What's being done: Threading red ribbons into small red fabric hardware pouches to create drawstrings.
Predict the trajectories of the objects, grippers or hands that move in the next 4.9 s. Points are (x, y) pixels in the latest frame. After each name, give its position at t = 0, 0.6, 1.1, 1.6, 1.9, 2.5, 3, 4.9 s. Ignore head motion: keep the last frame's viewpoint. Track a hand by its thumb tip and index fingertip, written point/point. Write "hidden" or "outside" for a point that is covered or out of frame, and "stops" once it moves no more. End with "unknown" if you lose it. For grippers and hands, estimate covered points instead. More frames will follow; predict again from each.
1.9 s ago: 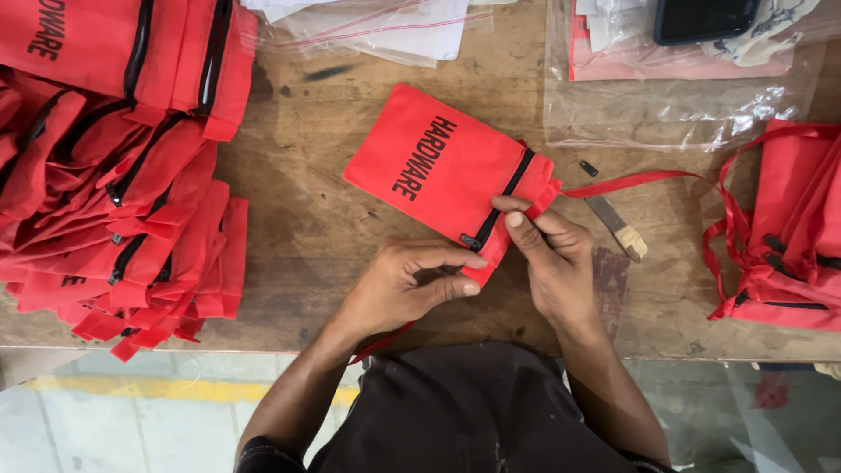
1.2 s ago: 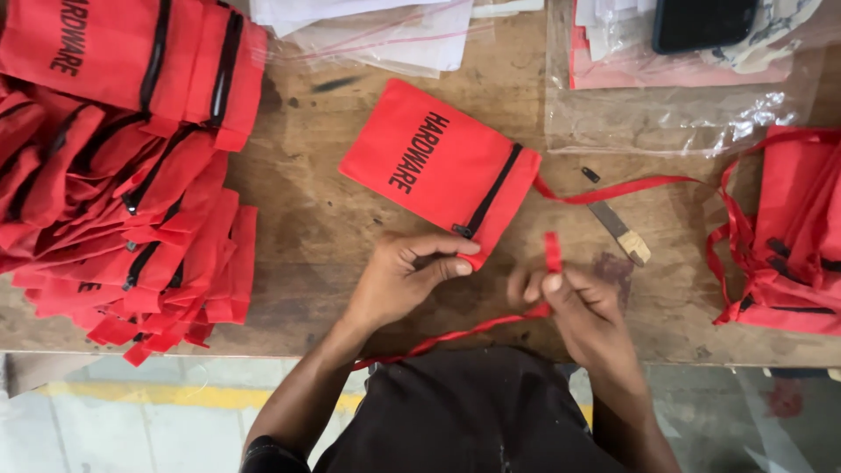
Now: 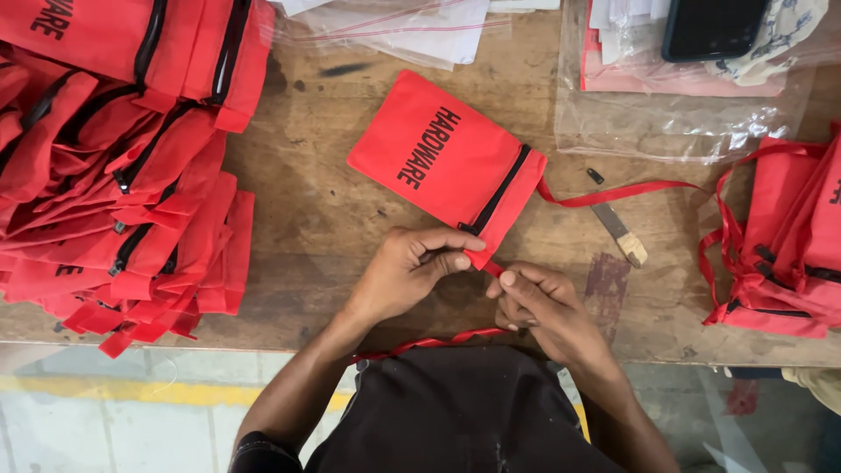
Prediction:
red HARDWARE zipper pouch: (447, 162) (451, 168) (449, 168) (449, 170) (450, 171) (453, 172) (432, 164) (264, 342)
long red ribbon: (460, 338) (453, 337) (456, 341) (457, 341) (452, 338) (443, 345) (442, 323) outside
left hand: (470, 260)/(480, 242) (473, 269)/(482, 247) (476, 266)/(478, 252) (476, 277)/(481, 255) (478, 279)/(482, 251) (458, 258)/(454, 246) (451, 272)/(451, 256) (298, 393)/(315, 359)
right hand: (514, 274)/(494, 294) (501, 272)/(488, 296) (509, 287)/(494, 283) (504, 279)/(498, 293) (502, 276)/(493, 290) (494, 277)/(480, 277) (469, 271)/(461, 240) unknown

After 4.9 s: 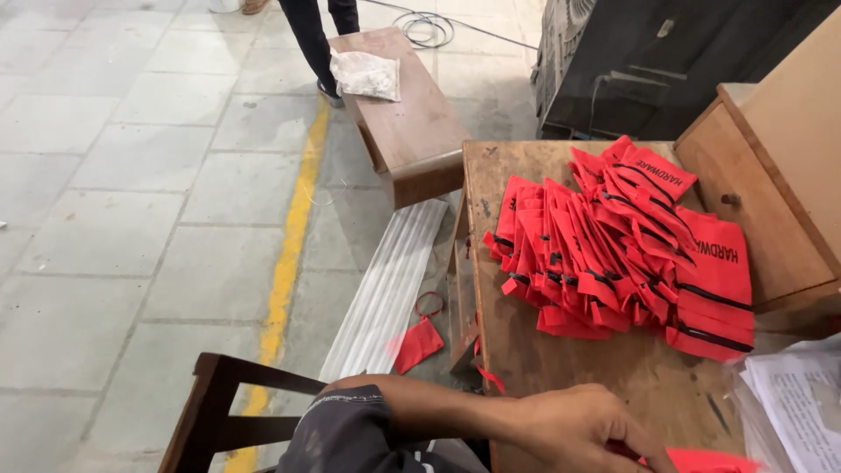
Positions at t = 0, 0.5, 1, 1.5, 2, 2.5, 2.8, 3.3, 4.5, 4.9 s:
red HARDWARE zipper pouch: (703, 461) (680, 432) outside outside outside outside outside outside outside outside
long red ribbon: (489, 377) (491, 379) (504, 380) (585, 391) (590, 401) (605, 410) (622, 410) (629, 417) (614, 420) (624, 406)
left hand: outside outside/(667, 470) (697, 453)/(717, 467) outside outside outside outside outside outside outside

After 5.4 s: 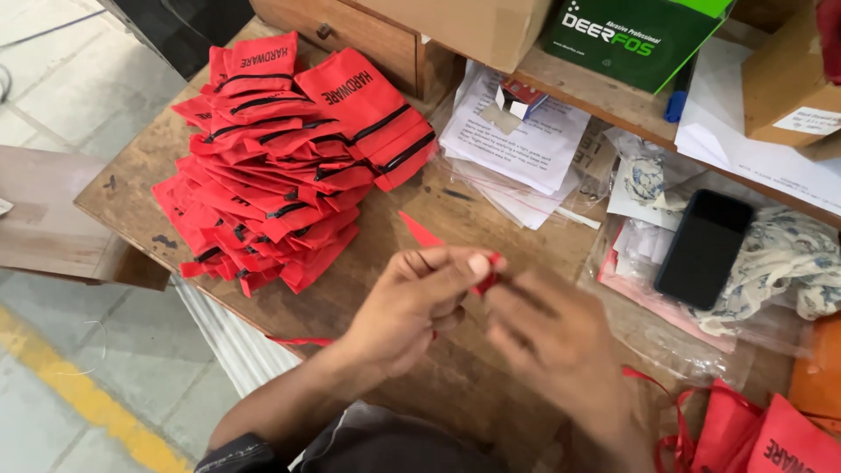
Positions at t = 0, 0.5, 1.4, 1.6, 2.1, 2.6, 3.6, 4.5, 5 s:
red HARDWARE zipper pouch: (447, 252) (476, 349) (499, 304) (482, 279) (480, 302) (467, 278) (627, 246) (650, 220) (650, 220)
long red ribbon: (305, 342) (318, 335) (333, 331) (333, 332) (311, 339) (312, 342) (543, 287) (574, 387) (616, 388)
small blade with taped handle: hidden hidden hidden hidden hidden hidden hidden (649, 409) (610, 419)
left hand: (474, 265)/(493, 271) (495, 304)/(499, 282) (497, 299)/(500, 279) (494, 283)/(492, 270) (475, 271)/(484, 276) (485, 285)/(495, 280) (519, 304)/(521, 284) (515, 439)/(547, 443) (572, 438)/(611, 428)
right hand: (499, 310)/(501, 292) (514, 297)/(513, 281) (513, 299)/(502, 280) (507, 297)/(506, 276) (506, 290)/(513, 273) (517, 290)/(520, 278) (685, 259)/(690, 250) (662, 431)/(681, 416) (567, 462)/(576, 434)

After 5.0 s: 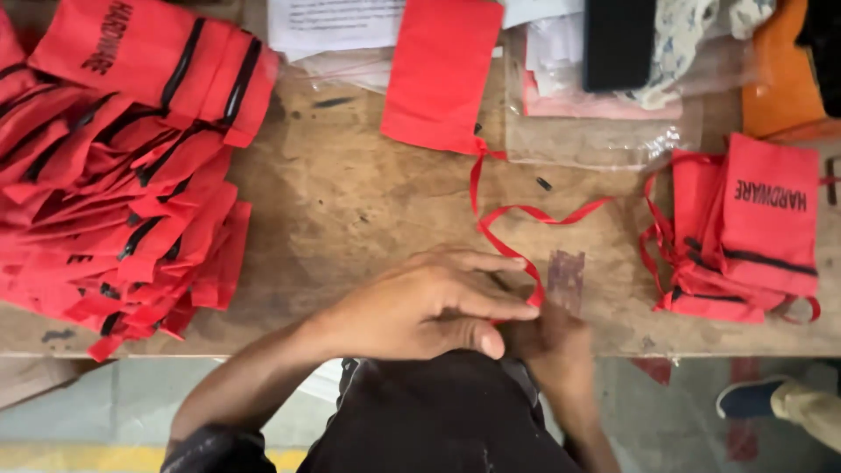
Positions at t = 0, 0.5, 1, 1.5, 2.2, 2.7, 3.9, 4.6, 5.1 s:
red HARDWARE zipper pouch: (440, 74) (440, 74) (440, 74) (440, 74) (466, 58) (810, 205) hidden hidden (743, 215)
long red ribbon: (519, 263) (486, 290) (475, 279) (317, 278) (271, 272) (327, 239) (382, 281) (387, 293) (433, 264)
small blade with taped handle: (551, 250) (522, 280) (520, 274) (555, 279) (544, 215) stops
red HARDWARE zipper pouch: hidden hidden hidden hidden hidden hidden (94, 92) (331, 145) (357, 173)
left hand: (499, 340)/(531, 305) (459, 324)/(463, 301) (447, 305)/(459, 298) (291, 303)/(254, 252) (223, 270)/(238, 275) (281, 272)/(295, 268) (367, 304)/(365, 284) (371, 308)/(370, 296) (414, 292)/(416, 287)
right hand: (527, 320)/(523, 292) (525, 299)/(519, 292) (533, 287)/(529, 274) (594, 301)/(592, 282) (505, 148)/(500, 109) (822, 298)/(823, 258) (192, 152)/(140, 128) (349, 204)/(335, 198) (436, 288)/(423, 273)

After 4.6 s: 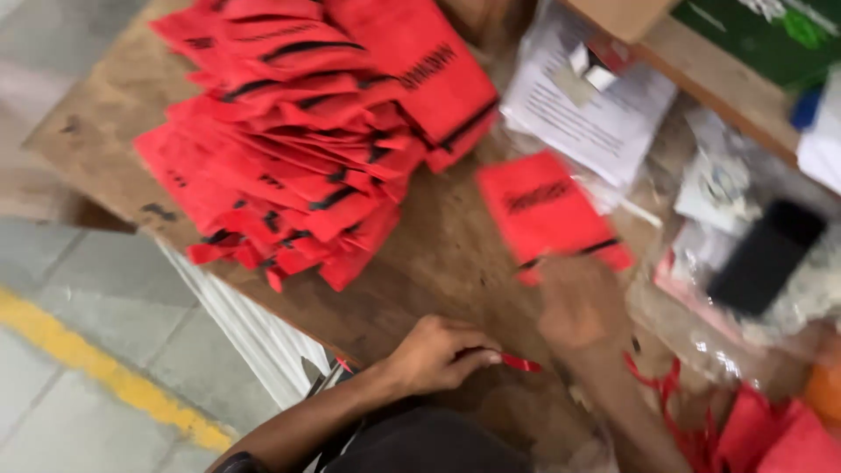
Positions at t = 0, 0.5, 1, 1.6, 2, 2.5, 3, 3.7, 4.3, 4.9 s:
long red ribbon: (515, 361) (561, 361) (518, 403) (539, 372) (532, 346) (576, 333) (516, 355) (538, 362) (505, 367) (517, 360)
red HARDWARE zipper pouch: (548, 214) (553, 249) (570, 262) (555, 276) (537, 260) (554, 268) (563, 274) (581, 280) (582, 284) (593, 275)
left hand: (493, 363)/(496, 352) (542, 378)/(540, 372) (531, 352)/(543, 334) (520, 352)/(539, 344) (498, 345)/(507, 327) (520, 337)/(532, 327) (548, 362)/(563, 348) (561, 380)/(583, 358) (563, 374)/(583, 358) (564, 361)/(575, 348)
right hand: (552, 278)/(547, 266) (549, 382)/(537, 358) (573, 383)/(557, 378) (568, 369)/(556, 365) (567, 333)/(550, 323) (585, 340)/(569, 333) (579, 339)/(564, 332) (587, 352)/(576, 342) (588, 352)/(577, 342) (596, 356)/(581, 352)

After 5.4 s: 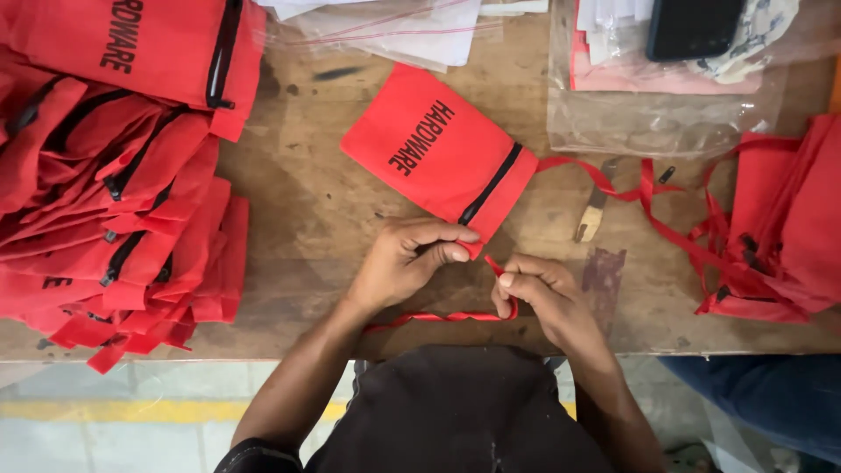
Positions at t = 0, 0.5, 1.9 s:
long red ribbon: (453, 317) (450, 314) (434, 311)
right hand: (507, 278)/(506, 297) (499, 278)/(498, 298) (486, 274)/(482, 264)

